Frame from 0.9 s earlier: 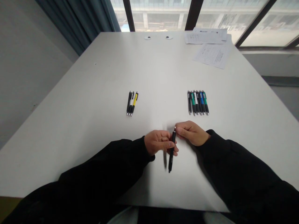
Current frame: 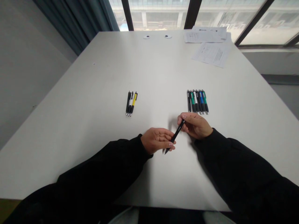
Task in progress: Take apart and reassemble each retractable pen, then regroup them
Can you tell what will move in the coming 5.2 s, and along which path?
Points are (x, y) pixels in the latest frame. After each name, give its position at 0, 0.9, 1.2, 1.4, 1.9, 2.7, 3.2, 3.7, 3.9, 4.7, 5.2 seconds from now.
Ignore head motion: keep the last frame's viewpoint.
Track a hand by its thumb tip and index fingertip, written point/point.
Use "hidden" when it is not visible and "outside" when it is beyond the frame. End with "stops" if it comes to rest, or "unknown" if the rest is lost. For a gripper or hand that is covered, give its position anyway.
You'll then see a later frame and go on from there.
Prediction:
black retractable pen: (176, 135) (162, 117) (163, 118) (178, 107) (185, 100) stops
yellow retractable pen: (134, 103) (134, 103) (134, 103) (134, 103) (134, 103) (134, 103) (135, 103) (134, 103) (137, 104) (168, 121) (168, 119)
left hand: (176, 147)/(175, 138) (169, 128)/(165, 123) (163, 118)/(162, 119) (159, 115)/(161, 120) (160, 116)/(161, 124) (155, 120)/(152, 120) (135, 110)/(132, 110) (134, 110)/(132, 111) (133, 110)/(133, 111) (156, 125)/(154, 121) (154, 119)/(152, 118)
right hand: (182, 115)/(179, 123) (165, 138)/(170, 139) (170, 130)/(172, 133) (180, 118)/(182, 122) (184, 112)/(186, 117) (184, 114)/(188, 120) (177, 119)/(185, 125) (175, 122)/(183, 127) (175, 123)/(183, 128) (187, 121)/(187, 121) (187, 120)/(187, 121)

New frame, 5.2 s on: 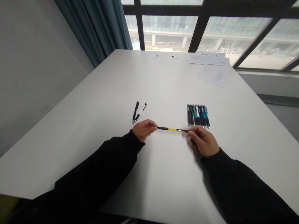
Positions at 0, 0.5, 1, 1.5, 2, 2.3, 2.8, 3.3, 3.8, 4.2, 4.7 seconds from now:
yellow retractable pen: (172, 129) (172, 130) (172, 131) (172, 132) (172, 132) (172, 132) (172, 132) (175, 135) (182, 154) (163, 136) (161, 145)
left hand: (158, 128)/(156, 127) (156, 126)/(155, 131) (157, 127)/(155, 134) (157, 127)/(154, 135) (157, 128)/(155, 135) (157, 128)/(155, 135) (157, 128)/(154, 135) (162, 137)/(164, 136) (181, 162)/(180, 164) (177, 144)/(171, 140) (177, 144)/(167, 154)
right hand: (189, 132)/(189, 133) (189, 131)/(189, 139) (190, 130)/(189, 140) (190, 131)/(190, 141) (189, 132)/(190, 141) (189, 132)/(190, 142) (189, 132)/(190, 141) (190, 130)/(190, 139) (190, 130)/(191, 143) (181, 139)/(180, 152) (180, 143)/(181, 152)

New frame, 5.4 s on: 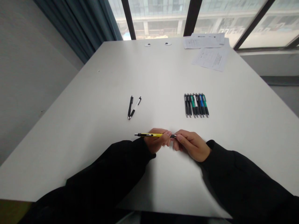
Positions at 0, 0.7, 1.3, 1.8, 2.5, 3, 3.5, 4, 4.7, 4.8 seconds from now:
yellow retractable pen: (156, 135) (155, 135) (155, 133) (156, 132) (156, 132) (152, 133) (151, 130) (151, 131) (146, 126) (145, 125)
thin ink refill: hidden hidden hidden hidden hidden hidden (172, 135) (173, 135) (168, 134) (167, 132)
left hand: (171, 131)/(166, 146) (170, 131)/(169, 145) (170, 130)/(172, 134) (173, 136)/(173, 135) (174, 140)/(172, 135) (173, 140)/(168, 135) (171, 138)/(165, 133) (171, 138)/(165, 133) (166, 132)/(160, 129) (164, 131)/(158, 128)
right hand: (176, 138)/(175, 143) (176, 137)/(175, 140) (175, 138)/(175, 138) (174, 141)/(179, 140) (175, 141)/(178, 139) (176, 141)/(179, 140) (178, 136)/(175, 135) (178, 138)/(175, 134) (181, 140)/(182, 140) (181, 139)/(181, 139)

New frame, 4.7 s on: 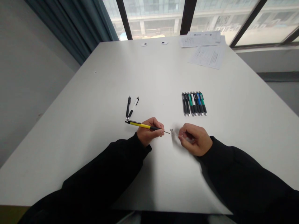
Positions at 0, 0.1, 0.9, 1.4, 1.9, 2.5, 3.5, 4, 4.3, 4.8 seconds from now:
yellow retractable pen: (145, 126) (143, 125) (144, 125) (144, 125) (145, 126) (139, 122) (140, 122) (141, 122) (141, 122) (157, 134)
small metal spring: (179, 137) (178, 136) (173, 132) (173, 131) (172, 131) (172, 131) (172, 131) hidden hidden hidden
left hand: (165, 132)/(158, 128) (163, 130)/(157, 127) (164, 130)/(158, 127) (164, 130)/(158, 127) (165, 131)/(159, 128) (158, 123)/(152, 121) (159, 124)/(154, 123) (159, 124)/(154, 123) (160, 125)/(154, 123) (176, 147)/(172, 137)
right hand: (180, 138)/(181, 138) (180, 138)/(180, 137) (176, 133)/(176, 133) (176, 132)/(175, 132) (177, 134)/(175, 130) (185, 133)/(185, 135) (183, 132)/(182, 132) (183, 132)/(182, 132) (183, 132)/(182, 131) (173, 141)/(172, 141)

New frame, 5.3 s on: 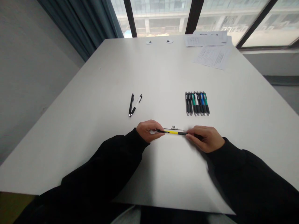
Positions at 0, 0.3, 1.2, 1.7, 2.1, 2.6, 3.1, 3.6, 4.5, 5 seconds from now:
yellow retractable pen: (172, 132) (172, 131) (173, 130) (174, 130) (174, 130) (174, 130) (173, 130) (169, 153) (166, 149) (166, 150)
thin ink refill: (173, 129) (173, 129) (173, 129) (173, 129) (173, 129) (173, 129) (173, 129) (173, 129) (180, 125) (187, 129)
left hand: (164, 134)/(163, 131) (165, 132)/(165, 130) (162, 131)/(163, 130) (162, 131)/(163, 130) (161, 130)/(162, 130) (162, 131)/(162, 130) (163, 131)/(162, 129) (177, 147)/(178, 143) (170, 149)/(168, 144) (170, 151)/(169, 146)
right hand: (188, 136)/(186, 136) (188, 134)/(186, 132) (189, 133)/(186, 130) (190, 133)/(188, 130) (190, 133)/(188, 132) (190, 134)/(188, 129) (189, 133)/(187, 132) (183, 140)/(182, 139) (191, 129)/(190, 128) (198, 120)/(198, 122)

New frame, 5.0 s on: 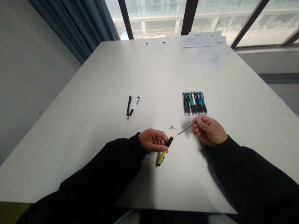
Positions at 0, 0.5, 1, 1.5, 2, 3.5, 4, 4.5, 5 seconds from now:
thin ink refill: (186, 129) (184, 131) (178, 136) (176, 131) (177, 135) (179, 139) (180, 139) (180, 138) hidden
small metal spring: (172, 129) (172, 129) (172, 129) (173, 128) (184, 135) (181, 138) (181, 138) (181, 138) (178, 136)
right hand: (196, 120)/(196, 122) (193, 121)/(192, 123) (176, 136)/(180, 138) (177, 132)/(175, 130) (184, 134)/(185, 133) (182, 139)/(181, 138) (183, 139)/(182, 138) (182, 140)/(181, 139) (181, 141)/(178, 135)

